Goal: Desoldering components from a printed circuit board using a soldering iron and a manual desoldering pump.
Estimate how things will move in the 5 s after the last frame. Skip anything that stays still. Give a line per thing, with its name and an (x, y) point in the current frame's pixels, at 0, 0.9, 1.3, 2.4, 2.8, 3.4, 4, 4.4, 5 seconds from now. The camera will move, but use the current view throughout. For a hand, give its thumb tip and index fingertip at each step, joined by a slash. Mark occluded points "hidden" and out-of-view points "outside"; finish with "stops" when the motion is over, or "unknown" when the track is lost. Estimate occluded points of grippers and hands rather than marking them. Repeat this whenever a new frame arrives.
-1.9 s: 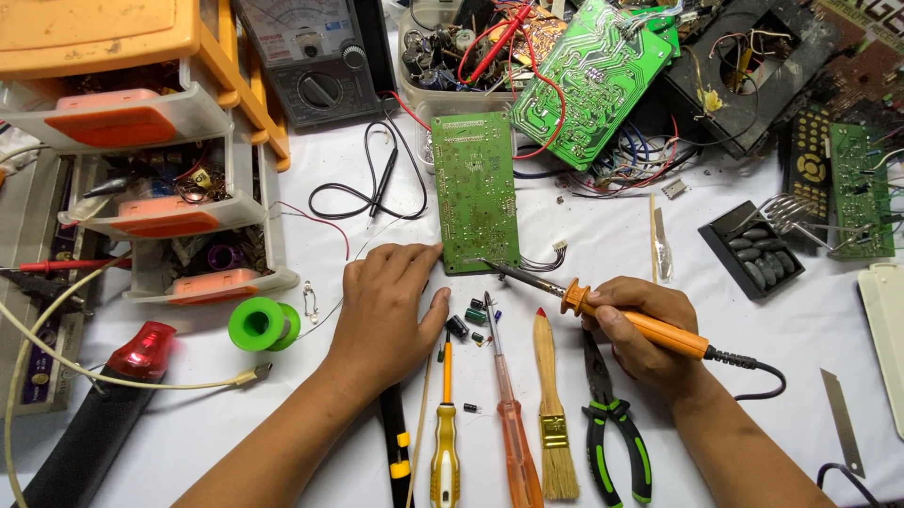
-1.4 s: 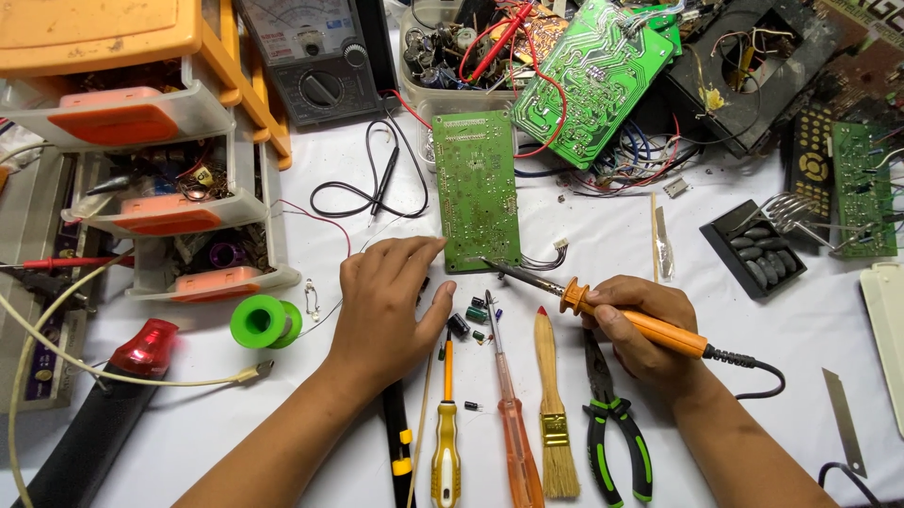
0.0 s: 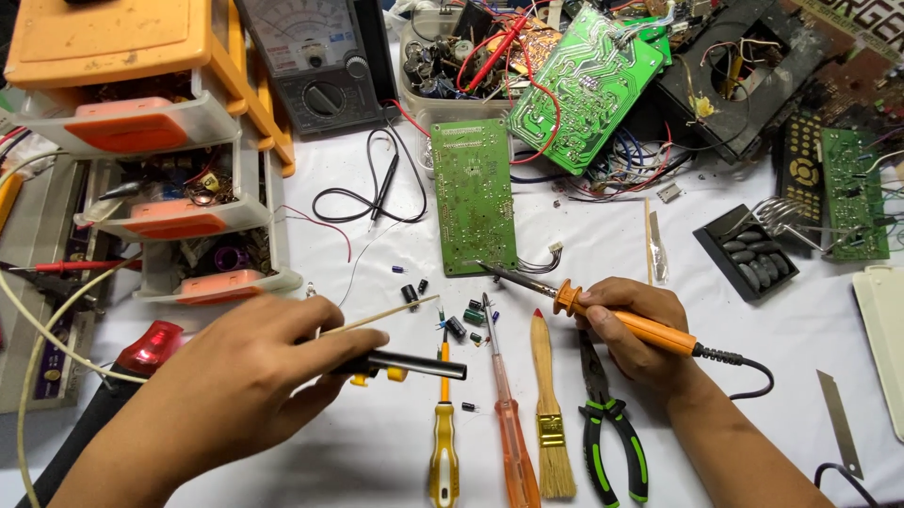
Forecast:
black and yellow desoldering pump: (370, 364) (343, 245) (392, 197) (426, 225) (406, 213) (344, 38) (381, 14) (381, 21) (352, 26)
thin wooden stick: (360, 323) (392, 347) stops
left hand: (338, 372)/(374, 342) (333, 291)/(388, 239) (402, 216)/(419, 187) (448, 247)/(455, 223) (420, 231)/(428, 196) outside/(330, 39) outside/(372, 3) outside/(377, 6) outside

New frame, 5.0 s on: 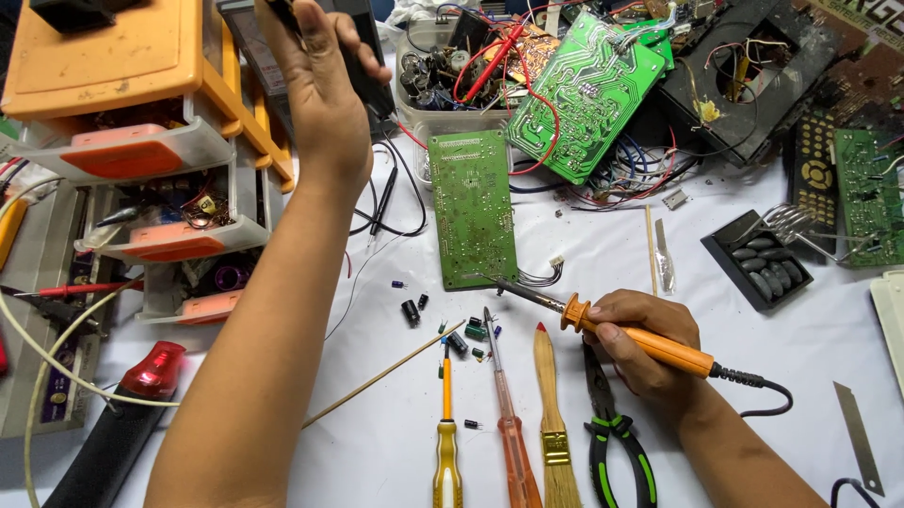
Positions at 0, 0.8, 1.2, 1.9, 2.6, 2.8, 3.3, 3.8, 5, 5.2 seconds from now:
orange soldering iron: (624, 333) (628, 336) (626, 336) (627, 336) (621, 332) (617, 333) (609, 336) (605, 336) (618, 333) (620, 333)
black and yellow desoldering pump: (339, 49) (370, 30) (383, 19) (380, 7) (321, 173) (354, 219) (362, 235) (368, 236) (375, 239) (376, 238)
left hand: (313, 17)/outside (373, 34)/(374, 0) (390, 30)/outside (400, 35)/(395, 7) (366, 196)/(355, 166) (360, 234)/(384, 205) (365, 250)/(393, 231) (371, 249)/(400, 234) (386, 252)/(409, 237) (389, 253)/(411, 238)
right hand: (607, 325)/(594, 320) (607, 330)/(596, 323) (609, 330)/(596, 325) (609, 329)/(594, 323) (603, 325)/(591, 317) (600, 322)/(587, 319) (589, 326)/(576, 322) (584, 325)/(571, 324) (601, 320)/(590, 319) (602, 319)/(590, 319)

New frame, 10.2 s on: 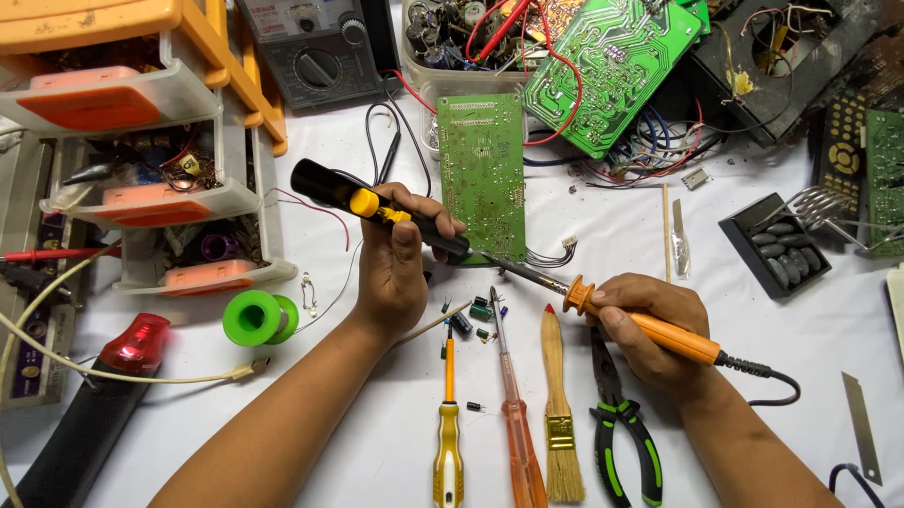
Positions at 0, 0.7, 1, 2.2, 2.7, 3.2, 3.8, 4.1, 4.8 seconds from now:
black and yellow desoldering pump: (380, 210) (366, 206) (356, 202) (360, 201) (361, 202) (361, 203) (337, 198) (360, 200) (392, 207)
left hand: (396, 229)/(419, 211) (382, 221)/(405, 205) (374, 217)/(396, 201) (376, 216)/(399, 202) (376, 218)/(401, 202) (376, 219)/(401, 202) (344, 219)/(380, 195) (387, 221)/(405, 196) (407, 225)/(387, 158)

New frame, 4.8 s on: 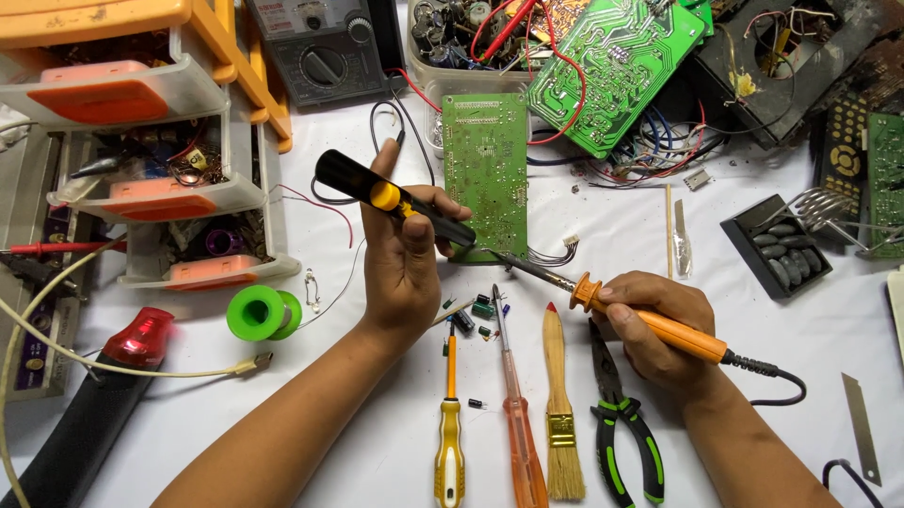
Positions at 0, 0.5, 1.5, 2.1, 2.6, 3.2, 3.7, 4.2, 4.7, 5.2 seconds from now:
left hand: (412, 221)/(392, 155) (393, 227)/(393, 179) (384, 228)/(391, 188) stops

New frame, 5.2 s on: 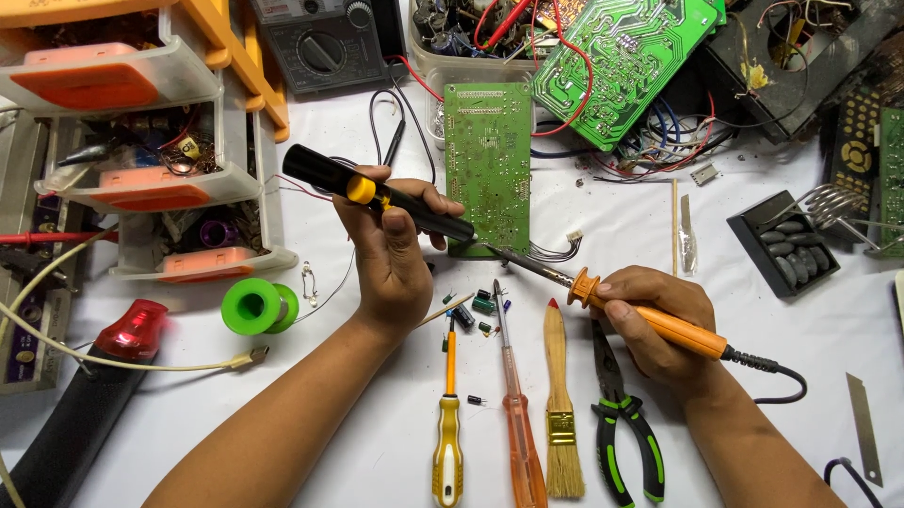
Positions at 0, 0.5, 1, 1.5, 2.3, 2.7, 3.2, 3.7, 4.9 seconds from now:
black and yellow desoldering pump: (379, 196) (378, 197) (386, 200) (386, 200) (388, 201) (393, 207) (407, 222) (415, 225) outside
left hand: (386, 217)/(394, 182) (384, 217)/(392, 182) (394, 224)/(401, 185) (393, 224)/(403, 184) (395, 225)/(403, 185) (403, 231)/(410, 191) (430, 245)/(429, 204) (438, 246)/(439, 211) outside
right hand: (616, 299)/(603, 295) (617, 300)/(605, 296) (620, 299)/(605, 295) (617, 299)/(603, 295) (618, 300)/(605, 295) (618, 300)/(605, 296) (617, 300)/(605, 295) (616, 298)/(603, 294) (633, 310)/(618, 301)

